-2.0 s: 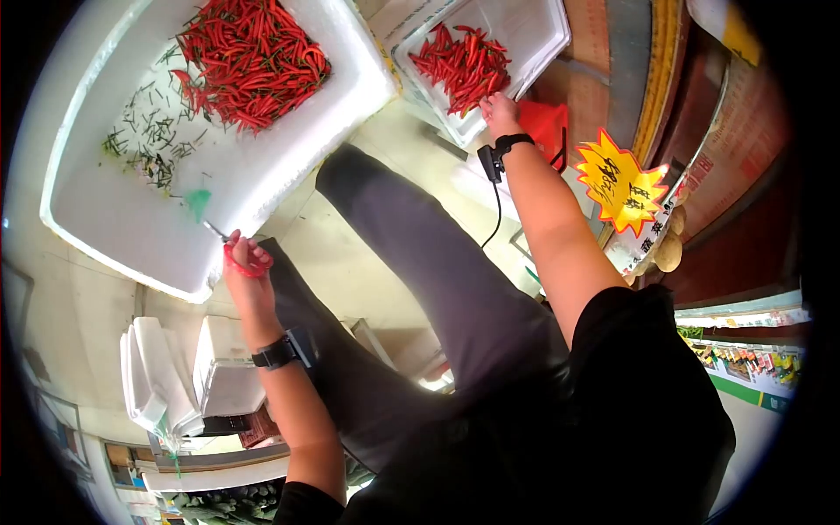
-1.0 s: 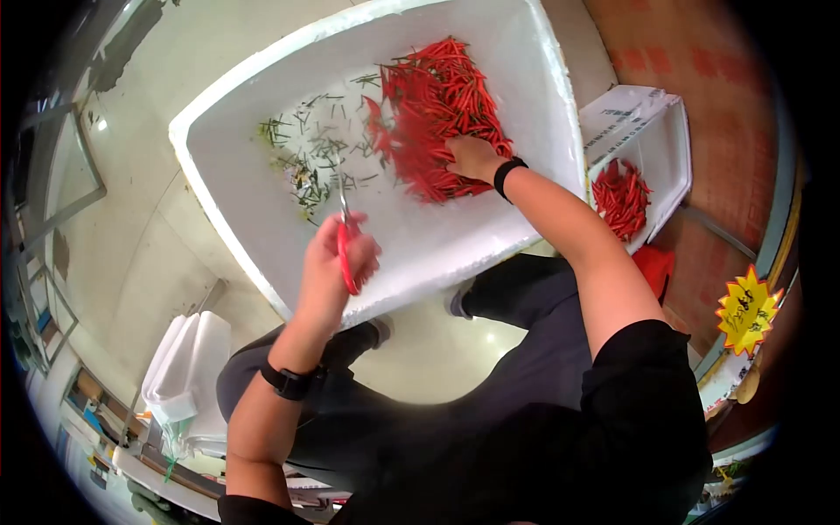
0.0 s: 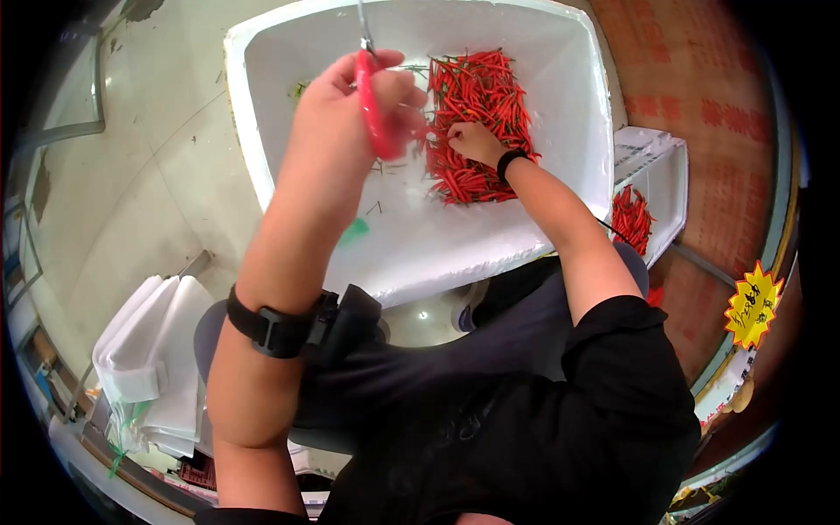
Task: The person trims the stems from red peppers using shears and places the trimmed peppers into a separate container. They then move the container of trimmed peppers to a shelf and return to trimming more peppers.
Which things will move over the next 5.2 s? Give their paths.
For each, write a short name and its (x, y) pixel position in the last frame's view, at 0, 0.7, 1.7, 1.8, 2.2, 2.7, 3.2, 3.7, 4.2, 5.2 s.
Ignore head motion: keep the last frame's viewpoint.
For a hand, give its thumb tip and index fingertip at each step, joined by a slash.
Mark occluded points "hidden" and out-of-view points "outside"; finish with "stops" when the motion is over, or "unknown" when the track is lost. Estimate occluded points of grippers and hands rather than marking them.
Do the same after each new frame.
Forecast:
red-handled scissors: (369, 79) (319, 73) (323, 87) (324, 89) (326, 92) (328, 93) (302, 91) (355, 93) (439, 151) (423, 168)
handful of red chili peppers: hidden hidden (413, 190) (413, 192) (446, 160) (448, 176) (452, 159) (492, 153) (500, 159) (494, 168)
left hand: (409, 69)/(403, 63) (347, 46)/(356, 44) (339, 55)/(348, 55) (342, 60)/(346, 59) (339, 57)/(348, 53) (343, 56)/(349, 55) (317, 48)/(321, 47) (391, 90)/(377, 80) (478, 148)/(449, 133) (456, 161)/(435, 149)
right hand: (450, 139)/(455, 138) (471, 162)/(472, 147) (414, 196)/(419, 191) (415, 196)/(419, 190) (447, 170)/(450, 161) (457, 182)/(452, 180) (449, 169)/(446, 162) (480, 171)/(471, 162) (494, 171)/(483, 183) (487, 162)/(467, 179)

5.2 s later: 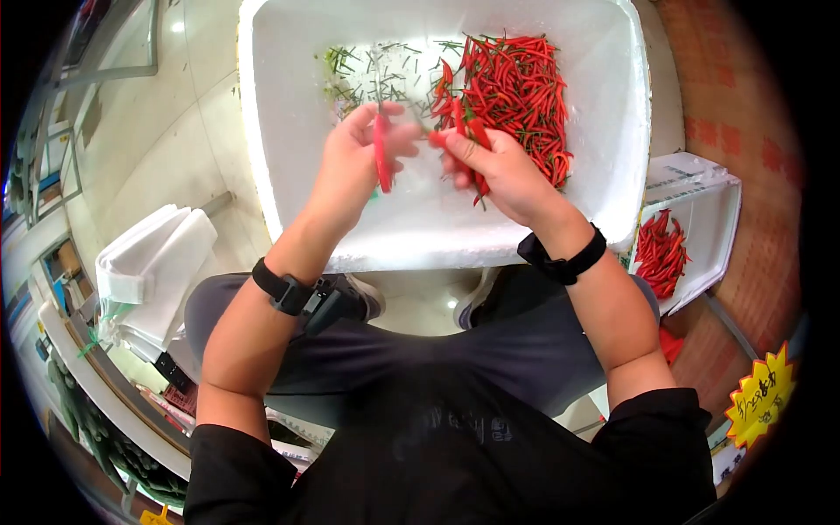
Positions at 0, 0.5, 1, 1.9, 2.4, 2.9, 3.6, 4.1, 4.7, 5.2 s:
red-handled scissors: (381, 131) (356, 176) (350, 174) (335, 148) (329, 141) (330, 125) (328, 119) (394, 171) (366, 133) (334, 117)
handful of red chili peppers: (466, 142) (420, 109) (396, 123) (403, 139) (394, 167) (428, 150) (469, 122) (468, 121) (472, 123) (436, 133)
left hand: (412, 126)/(404, 114) (366, 186)/(373, 146) (357, 185)/(364, 148) (350, 148)/(350, 133) (358, 143)/(355, 120) (363, 121)/(357, 99) (348, 109)/(349, 94) (429, 169)/(424, 155) (399, 125)/(399, 109) (371, 108)/(365, 97)
right hand: (454, 132)/(437, 150) (401, 109)/(403, 108) (378, 129)/(387, 129) (383, 129)/(378, 145) (374, 169)/(382, 187) (410, 142)/(396, 151) (471, 92)/(442, 93) (484, 95)/(457, 85) (466, 113)/(450, 107) (429, 134)/(422, 131)

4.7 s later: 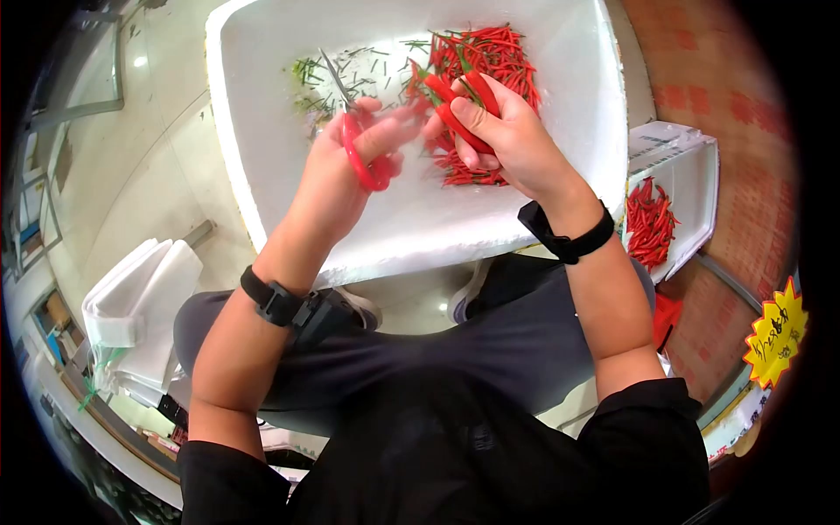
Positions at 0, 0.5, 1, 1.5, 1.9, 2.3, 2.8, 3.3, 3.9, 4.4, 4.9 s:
red-handled scissors: (353, 131) (317, 119) (372, 161) (375, 158) (375, 167) (383, 211) (379, 197) (388, 194) (384, 202) (344, 165) (369, 145)
handful of red chili peppers: (462, 108) (429, 123) (457, 80) (432, 100) (430, 102) (409, 152) (418, 140) (418, 134) (411, 153) (420, 132) (670, 147)
left hand: (387, 118)/(383, 104) (356, 104)/(346, 95) (390, 169)/(392, 122) (394, 161)/(398, 123) (398, 168)/(403, 148) (404, 195)/(411, 198) (387, 195)/(383, 177) (395, 198)/(395, 166) (397, 201)/(404, 194) (365, 152)/(363, 142) (399, 137)/(397, 125)
right hand: (457, 97)/(436, 96) (420, 123)/(409, 124) (457, 69)/(443, 75) (428, 91)/(411, 95) (427, 98)/(412, 104) (398, 155)/(394, 150) (415, 147)/(419, 137) (419, 140)/(423, 129) (422, 155)/(421, 149) (408, 141)/(398, 139) (672, 154)/(666, 146)

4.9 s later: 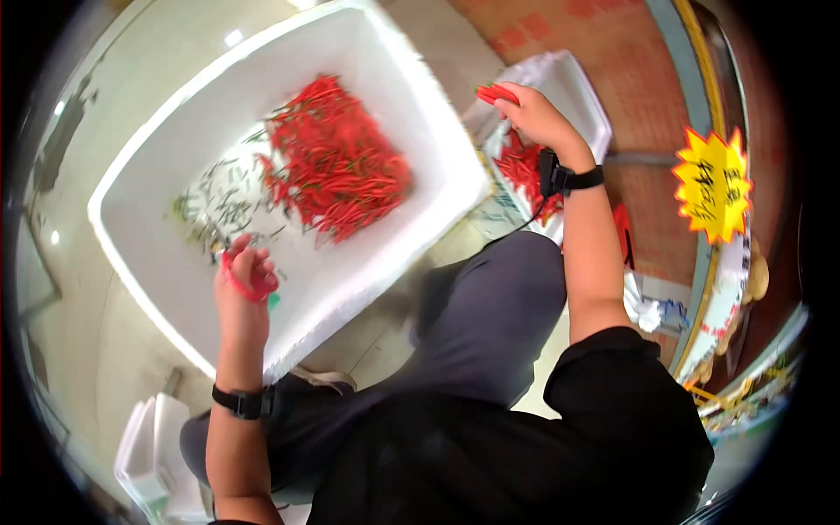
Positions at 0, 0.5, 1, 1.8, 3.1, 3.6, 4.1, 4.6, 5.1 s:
red-handled scissors: (232, 265) (247, 249) (246, 250) (248, 254) (213, 282) (198, 281) (237, 288) (258, 289) (256, 289)
handful of red chili peppers: (497, 96) (572, 171) (552, 173) (552, 173) hidden hidden hidden hidden hidden
single red chili pepper: hidden hidden (567, 170) (579, 167) (264, 244) (252, 237) (246, 201) (240, 210) (243, 223)
left hand: (247, 249)/(246, 236) (259, 237)/(260, 226) (258, 238)/(260, 229) (262, 240)/(264, 230) (232, 260)/(221, 255) (216, 262)/(205, 256) (243, 277)/(238, 252) (264, 290)/(258, 258) (265, 292)/(266, 271)
right hand: (498, 103)/(492, 99) (572, 169)/(567, 169) (575, 168)/(573, 168) (580, 170)/(581, 168) (264, 257)/(260, 249) (254, 249)/(248, 247) (242, 208)/(245, 198) (232, 220)/(234, 208) (234, 226)/(232, 210)

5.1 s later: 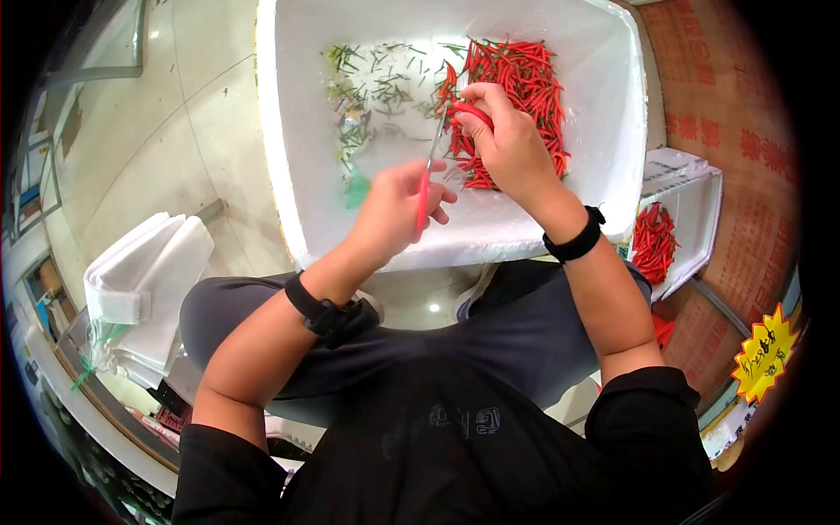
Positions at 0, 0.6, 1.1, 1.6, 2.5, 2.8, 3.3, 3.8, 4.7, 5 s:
red-handled scissors: (425, 181) (417, 208) (408, 196) (409, 193) (458, 170) (445, 165) (435, 164) (430, 175) (416, 135) (430, 138)
single red chili pepper: (474, 114) (442, 131) (424, 137) (426, 151) (672, 259) hidden hidden hidden hidden hidden
left hand: (442, 191)/(444, 172) (435, 196)/(440, 199) (423, 194)/(410, 177) (425, 190)/(425, 187) (477, 172)/(466, 176) (468, 167)/(454, 157) (458, 169)/(444, 157) (453, 173)/(443, 158) (425, 138)/(415, 114) (424, 149)/(408, 119)
right hand: (464, 111)/(469, 95) (437, 131)/(445, 126) (420, 140)/(422, 140) (422, 149)/(427, 148) (681, 255)/(676, 256) (691, 168)/(685, 168) (510, 150)/(515, 135) (499, 145)/(497, 142) (495, 107)/(493, 108) (431, 143)/(428, 149)

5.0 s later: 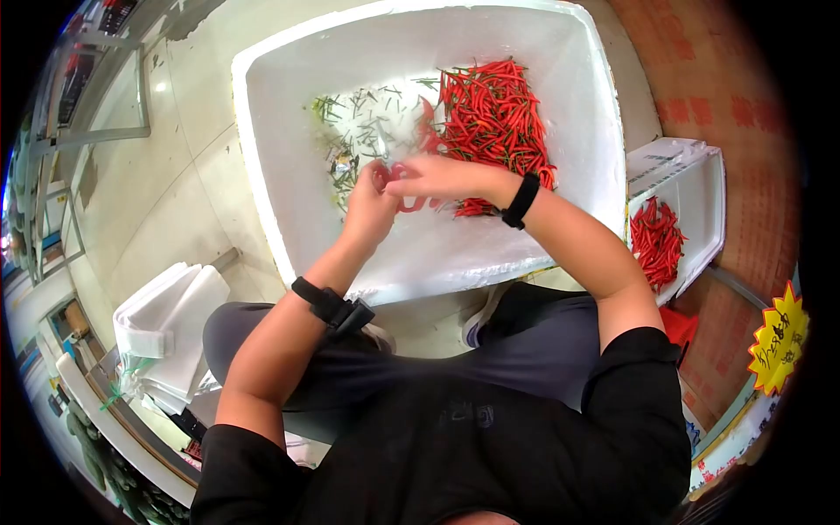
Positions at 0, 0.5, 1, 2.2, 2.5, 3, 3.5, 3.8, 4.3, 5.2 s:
red-handled scissors: (398, 179) (397, 175) (659, 142) hidden hidden hidden hidden hidden hidden hidden
left hand: (395, 190)/(379, 163) (402, 201)/(397, 158) (414, 207)/(417, 175) (399, 218)/(414, 202) outside unknown
right hand: (391, 185)/(397, 190) (396, 185)/(401, 182) (666, 134)/(653, 139) (699, 232)/(694, 238) (659, 398)/(650, 397) unknown

